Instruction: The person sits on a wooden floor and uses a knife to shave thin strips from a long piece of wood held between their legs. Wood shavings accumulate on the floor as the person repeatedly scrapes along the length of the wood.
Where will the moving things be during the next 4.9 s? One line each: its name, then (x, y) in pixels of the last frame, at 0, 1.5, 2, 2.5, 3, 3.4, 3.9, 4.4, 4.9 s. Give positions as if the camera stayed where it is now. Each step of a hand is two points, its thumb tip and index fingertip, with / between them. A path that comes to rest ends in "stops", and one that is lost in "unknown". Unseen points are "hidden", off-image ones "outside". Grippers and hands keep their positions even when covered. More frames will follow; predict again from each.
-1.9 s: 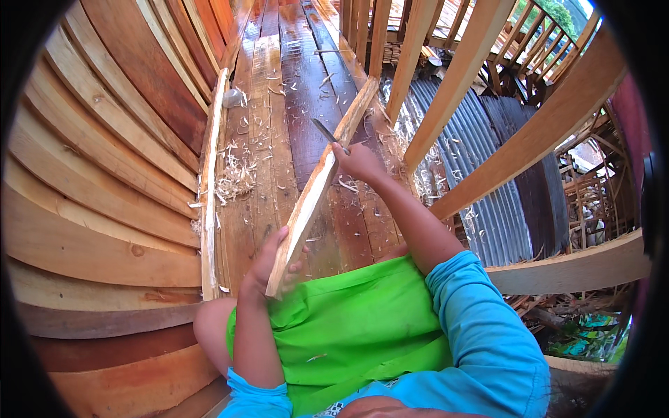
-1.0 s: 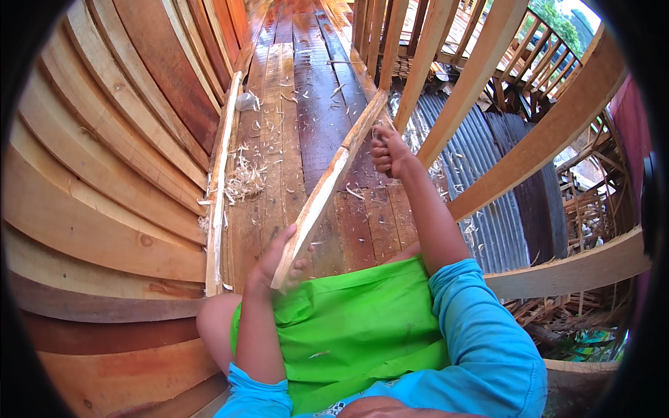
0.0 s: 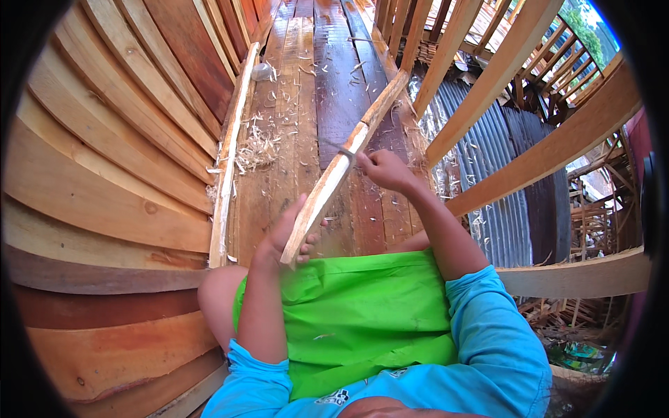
knife with dark handle: (347, 153) (330, 176) (318, 181) (312, 189) (329, 176) (344, 167) (336, 167) (340, 161) (332, 171)
left hand: (304, 197)/(324, 226) (304, 212)/(322, 225) (304, 210)/(322, 225) (304, 208)/(321, 224) (305, 211)/(323, 227) (308, 211)/(326, 229) (305, 196)/(322, 224) stops
right hand: (358, 159)/(370, 174) (351, 168)/(358, 183) (342, 174)/(350, 188) (340, 176)/(350, 192) (350, 166)/(355, 175) (360, 158)/(366, 169) (347, 174)/(360, 179) (348, 171)/(360, 173) (343, 175)/(351, 179)

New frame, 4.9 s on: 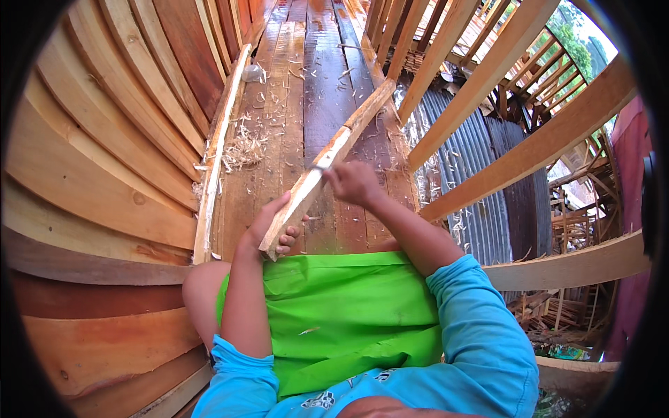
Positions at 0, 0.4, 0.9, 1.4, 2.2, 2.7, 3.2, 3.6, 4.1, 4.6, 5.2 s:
knife with dark handle: (318, 169) (326, 156) (310, 181) (333, 148) (315, 176) (335, 146) (354, 123) (344, 128) (340, 135) (415, 121) (240, 72)
right hand: (329, 174)/(336, 178) (340, 163)/(348, 169) (328, 183)/(337, 184) (340, 160)/(347, 166) (338, 165)/(342, 171) (349, 153)/(357, 157) (366, 134)/(373, 138) (354, 143)/(355, 153) (345, 140)/(360, 156) (420, 97)/(414, 114) (236, 94)/(248, 99)

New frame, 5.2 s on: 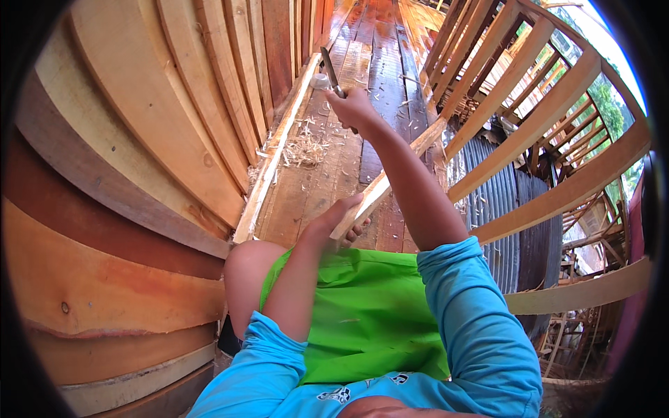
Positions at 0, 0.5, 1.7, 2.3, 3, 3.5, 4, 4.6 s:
knife with dark handle: (333, 79) (393, 161) (389, 179) (413, 161) (381, 176) (398, 167) (399, 169) (392, 166)
left hand: (363, 195)/(366, 225) (367, 194)/(371, 224) (352, 209)/(362, 226) (356, 211)/(366, 229) (353, 194)/(369, 221) stops
right hand: (326, 97)/(333, 105) (392, 174)/(394, 176) (406, 179)/(403, 194) (427, 172)/(424, 185) (396, 185)/(398, 197) (412, 173)/(411, 187) (412, 172)/(410, 189) (413, 170)/(412, 182)

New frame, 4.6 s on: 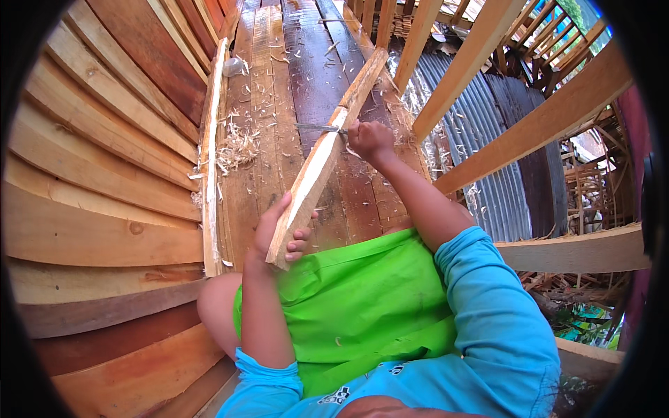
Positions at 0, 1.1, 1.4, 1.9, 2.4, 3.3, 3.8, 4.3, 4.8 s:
knife with dark handle: (330, 129) (337, 129) (339, 128) (373, 73) (343, 114) (402, 99) (329, 125) (304, 183) (339, 129)
left hand: (288, 195)/(316, 217) (296, 191)/(322, 218) (300, 190)/(325, 217) (302, 189)/(324, 216) (300, 194)/(323, 220) (293, 196)/(320, 221) (289, 194)/(314, 219) (285, 190)/(314, 214) (294, 194)/(320, 220)
right hand: (355, 124)/(361, 137) (361, 119)/(368, 129) (360, 116)/(371, 124) (356, 75)/(372, 86) (350, 124)/(364, 136) (403, 90)/(393, 105) (339, 141)/(340, 135) (323, 173)/(342, 190) (359, 132)/(365, 146)

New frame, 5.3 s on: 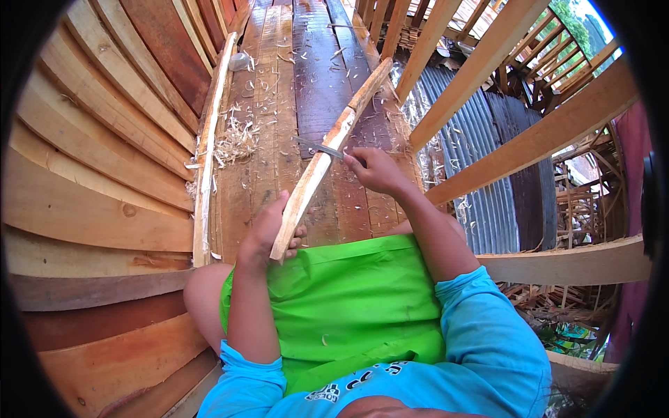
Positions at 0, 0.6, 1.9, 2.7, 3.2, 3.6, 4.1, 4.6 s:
long carved wooden stick: (325, 156) (334, 154) (327, 149) (325, 152) (334, 145) (335, 155) (322, 151) (318, 151)
knife with dark handle: (327, 150) (328, 147) (300, 182) (317, 163) (325, 153) (321, 146) (316, 136) (306, 161)
left hand: (285, 189)/(311, 214) (293, 200)/(307, 214) (285, 200)/(304, 214) (285, 206)/(303, 219) (291, 201)/(309, 213) (288, 205)/(310, 223) (280, 206)/(302, 220) (278, 209)/(295, 219)
right hand: (347, 162)/(356, 168) (328, 159)/(347, 178) (327, 172)/(337, 189) (336, 160)/(345, 175) (350, 147)/(355, 161) (336, 133)/(346, 159) (325, 147)/(342, 164) (328, 157)/(337, 179)

